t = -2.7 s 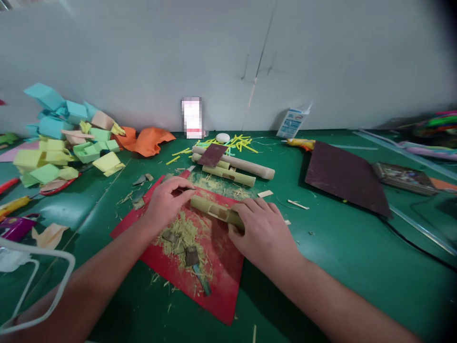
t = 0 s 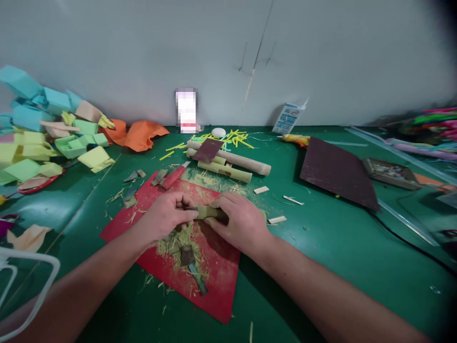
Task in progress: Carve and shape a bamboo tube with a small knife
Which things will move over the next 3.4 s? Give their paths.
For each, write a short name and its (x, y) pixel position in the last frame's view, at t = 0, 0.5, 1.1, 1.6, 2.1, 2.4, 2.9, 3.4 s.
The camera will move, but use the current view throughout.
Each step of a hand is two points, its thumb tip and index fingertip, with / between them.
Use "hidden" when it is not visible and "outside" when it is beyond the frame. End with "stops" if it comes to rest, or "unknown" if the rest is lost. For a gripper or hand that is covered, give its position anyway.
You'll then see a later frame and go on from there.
left hand: (201, 213)/(192, 212) (201, 211)/(191, 211) (200, 204)/(192, 207) (201, 207)/(193, 209) (201, 210)/(193, 211) (202, 205)/(194, 208) (203, 208)/(194, 210) (201, 203)/(195, 207)

